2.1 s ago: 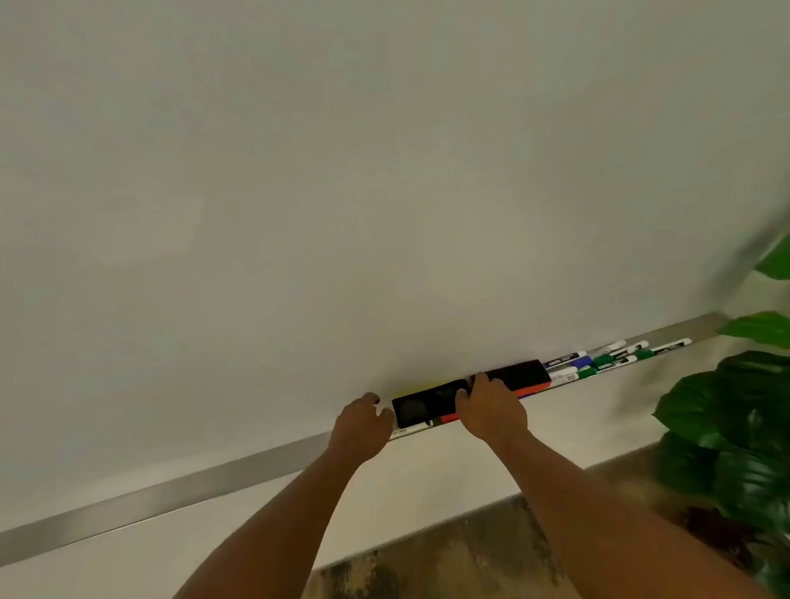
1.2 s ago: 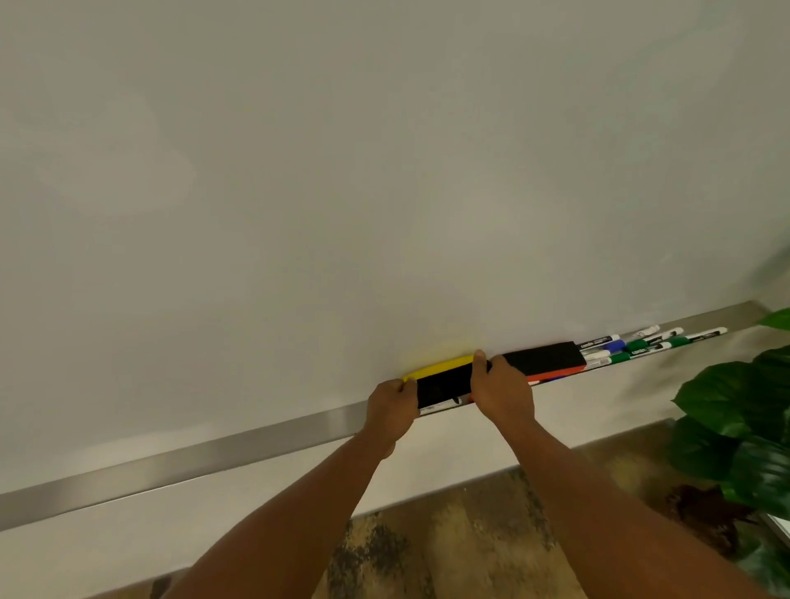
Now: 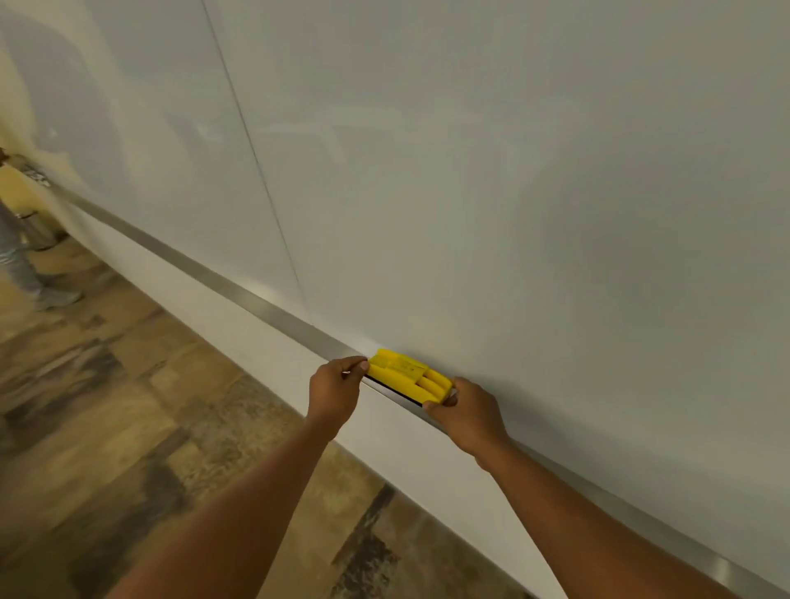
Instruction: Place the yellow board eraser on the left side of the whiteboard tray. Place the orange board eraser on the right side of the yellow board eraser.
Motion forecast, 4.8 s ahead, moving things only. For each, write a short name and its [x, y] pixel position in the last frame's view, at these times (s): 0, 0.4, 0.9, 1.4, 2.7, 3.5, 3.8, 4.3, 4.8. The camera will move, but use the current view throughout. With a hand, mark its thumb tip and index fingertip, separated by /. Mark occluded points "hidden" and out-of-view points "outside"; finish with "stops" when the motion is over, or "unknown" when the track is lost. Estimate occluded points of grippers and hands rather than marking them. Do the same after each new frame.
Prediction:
yellow board eraser: [409, 377] [359, 356] stops
orange board eraser: outside outside outside outside outside outside outside outside [666, 516]
left hand: [362, 366]/[367, 362] [325, 346]/[322, 343] [325, 351]/[321, 348] [339, 357]/[337, 354] outside outside outside outside [613, 487]/[612, 473]
right hand: [423, 405]/[437, 401] [369, 376]/[383, 370] [364, 372]/[372, 371] [386, 375]/[399, 363] outside outside outside outside [771, 522]/[741, 546]

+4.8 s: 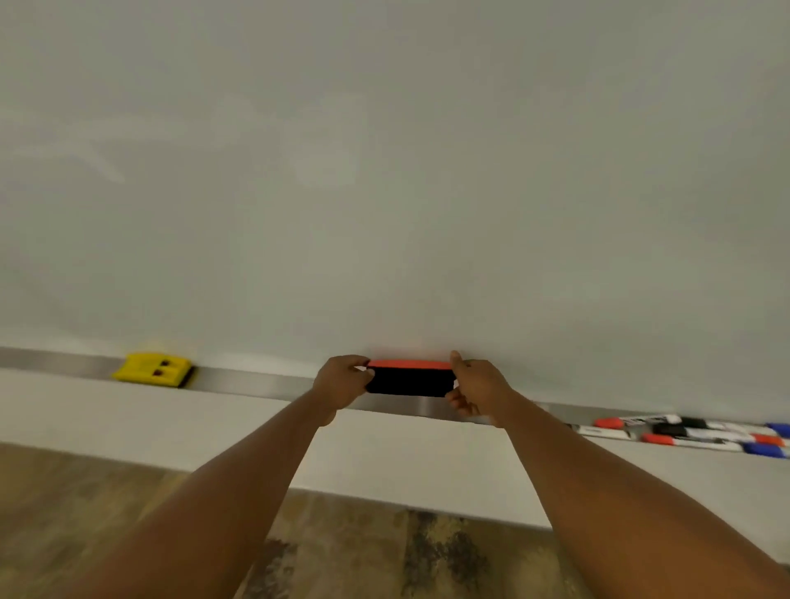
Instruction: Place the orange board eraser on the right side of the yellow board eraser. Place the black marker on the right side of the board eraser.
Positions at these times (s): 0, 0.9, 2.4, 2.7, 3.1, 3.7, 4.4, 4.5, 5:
orange board eraser: [411, 378] [240, 372] [228, 373] stops
black-capped marker: [596, 432] [596, 432] [596, 432] [596, 432] [596, 432] [607, 436] [704, 415] stops
pair of black-capped markers: [704, 430] [704, 430] [704, 430] [704, 430] [704, 430] [704, 430] [715, 437] [715, 439] [742, 437]
left hand: [371, 372]/[375, 364] [200, 377]/[199, 374] [363, 373]/[367, 378] [490, 391]/[494, 392] [593, 426]/[595, 425] [588, 426]/[588, 429] [670, 425]/[689, 408] [678, 431]/[694, 407] [673, 435]/[691, 407]
right hand: [456, 352]/[450, 376] [260, 377]/[261, 373] [388, 373]/[384, 371] [519, 390]/[513, 387] [662, 431]/[653, 431] [734, 453]/[710, 428] [726, 457]/[703, 423] [724, 455]/[703, 425] [759, 448]/[746, 434]

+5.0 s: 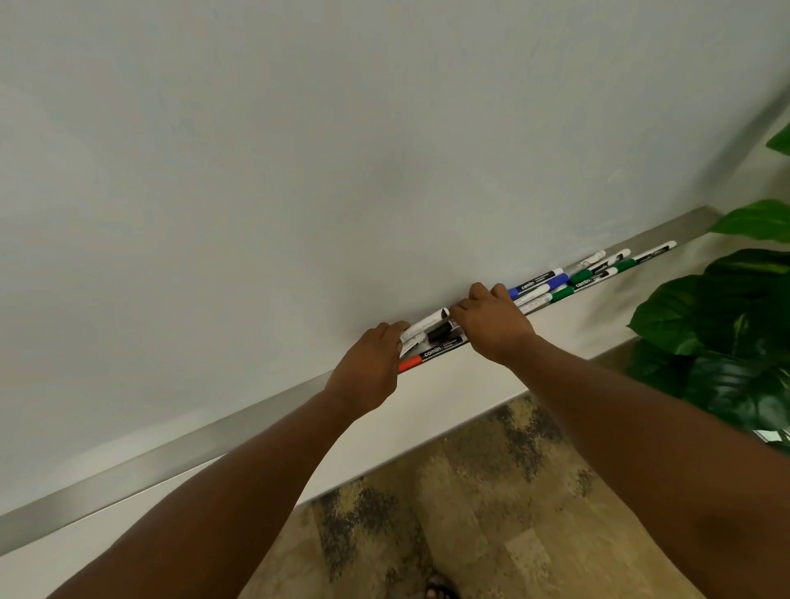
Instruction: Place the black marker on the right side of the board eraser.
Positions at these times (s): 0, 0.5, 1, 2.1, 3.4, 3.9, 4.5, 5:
black-capped marker: [415, 330] [365, 346] [226, 419] outside outside outside outside [2, 544]
pair of black-capped markers: [452, 327] [444, 326] [309, 361] outside outside outside outside outside
left hand: [401, 357]/[406, 323] [343, 367]/[354, 342] [199, 437]/[217, 413] outside outside outside outside outside
right hand: [471, 327]/[461, 319] [466, 324]/[455, 320] [345, 360]/[320, 351] outside outside outside outside [36, 520]/[43, 526]

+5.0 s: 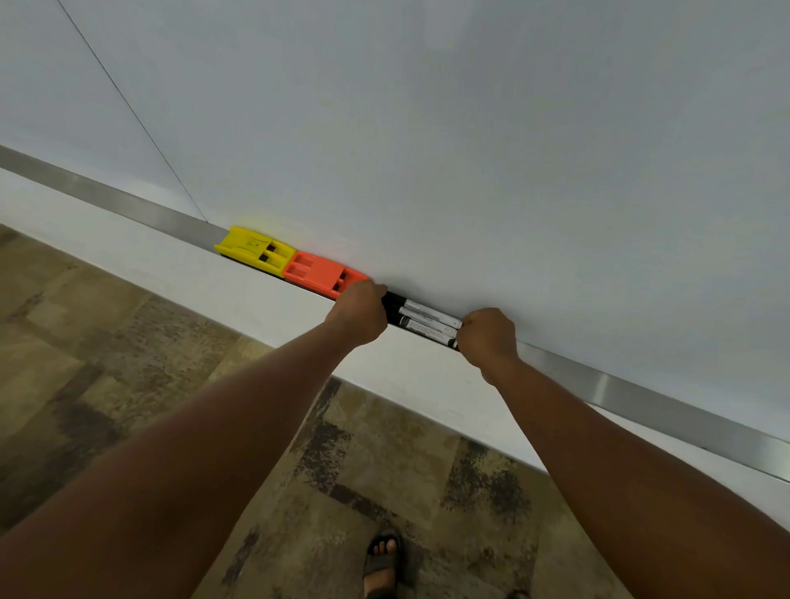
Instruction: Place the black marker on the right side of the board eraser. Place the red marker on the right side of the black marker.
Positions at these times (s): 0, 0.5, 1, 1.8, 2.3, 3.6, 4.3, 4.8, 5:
red-capped marker: hidden hidden hidden outside outside outside outside [788, 455] [710, 421]
left hand: [374, 301]/[381, 294] [367, 301]/[374, 306] [371, 304]/[379, 300] [411, 305]/[425, 316] [680, 388]/[686, 408] outside outside outside [709, 422]/[713, 412]
right hand: [470, 340]/[465, 346] [463, 337]/[455, 332] [471, 339]/[464, 344] [536, 355]/[522, 341] outside/[772, 416] outside outside outside outside

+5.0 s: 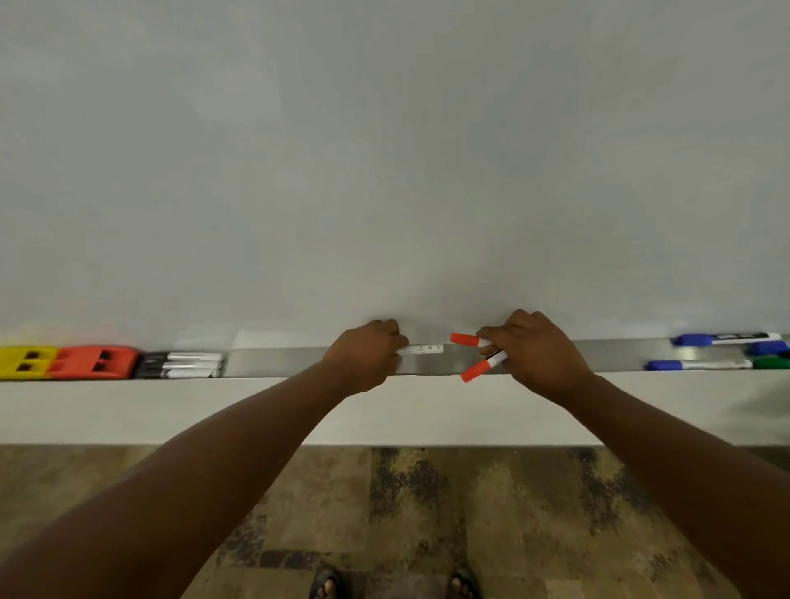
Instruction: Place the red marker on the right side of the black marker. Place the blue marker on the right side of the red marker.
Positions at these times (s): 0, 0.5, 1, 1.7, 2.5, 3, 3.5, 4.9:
red-capped marker: [411, 351] [307, 360] [282, 371] [255, 371] stops
pair of red-capped markers: [486, 352] [336, 349] [276, 351] [236, 364] [247, 358] [244, 356] [244, 357] [261, 357]
left hand: [395, 353]/[406, 344] [270, 365]/[289, 360] [243, 368]/[254, 362] [129, 383]/[152, 371] [128, 385]/[140, 382] [126, 385]/[141, 381] [124, 379]/[146, 365] [360, 332]/[371, 341]
right hand: [503, 357]/[484, 340] [358, 349]/[340, 335] [298, 358]/[285, 343] [257, 361]/[253, 361] [278, 357]/[267, 350] [272, 364]/[263, 358] [261, 360]/[251, 355] [474, 341]/[464, 333]

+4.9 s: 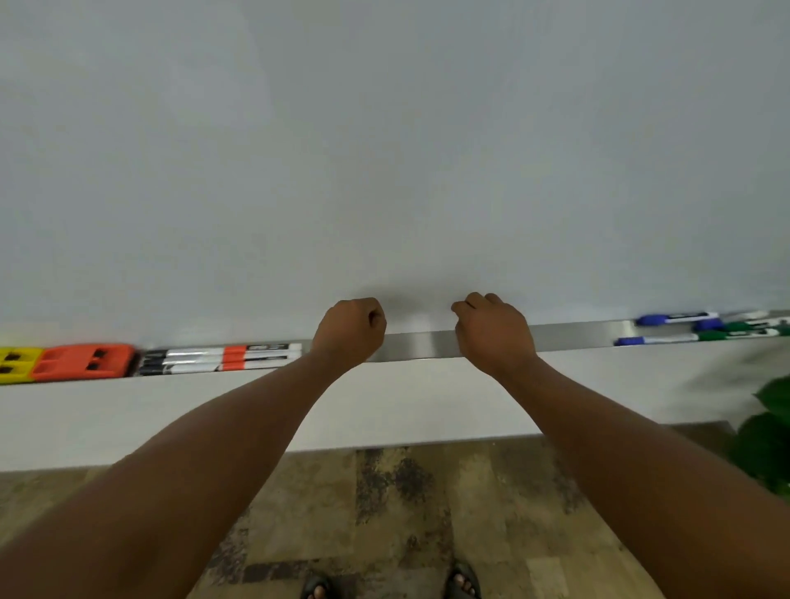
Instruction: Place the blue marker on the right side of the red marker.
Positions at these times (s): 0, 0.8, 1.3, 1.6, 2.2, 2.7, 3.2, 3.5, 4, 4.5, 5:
blue-capped marker: [676, 319] [676, 319] [687, 314] [687, 314] [650, 326] [617, 331] [498, 334] [416, 345] [341, 359] [322, 360] [320, 361]
pair of blue-capped markers: [691, 331] [691, 331] [682, 333] [711, 335] [728, 321] [698, 320] [603, 311] [465, 329] [364, 350] [331, 349] [323, 352]
left hand: [369, 318]/[378, 326] [618, 332]/[612, 320] [662, 322]/[660, 319] [665, 319]/[668, 319] [635, 329]/[628, 325] [605, 331]/[591, 329] [472, 336]/[471, 335] [383, 348]/[388, 349] [318, 368]/[325, 354] [274, 354]/[281, 353] [269, 360]/[276, 359]
right hand: [472, 321]/[461, 316] [670, 354]/[656, 330] [672, 352]/[656, 330] [705, 345]/[698, 334] [747, 326]/[722, 318] [720, 324]/[703, 313] [614, 313]/[600, 298] [481, 337]/[462, 316] [381, 354]/[361, 333] [347, 355]/[334, 339] [341, 359]/[331, 342]

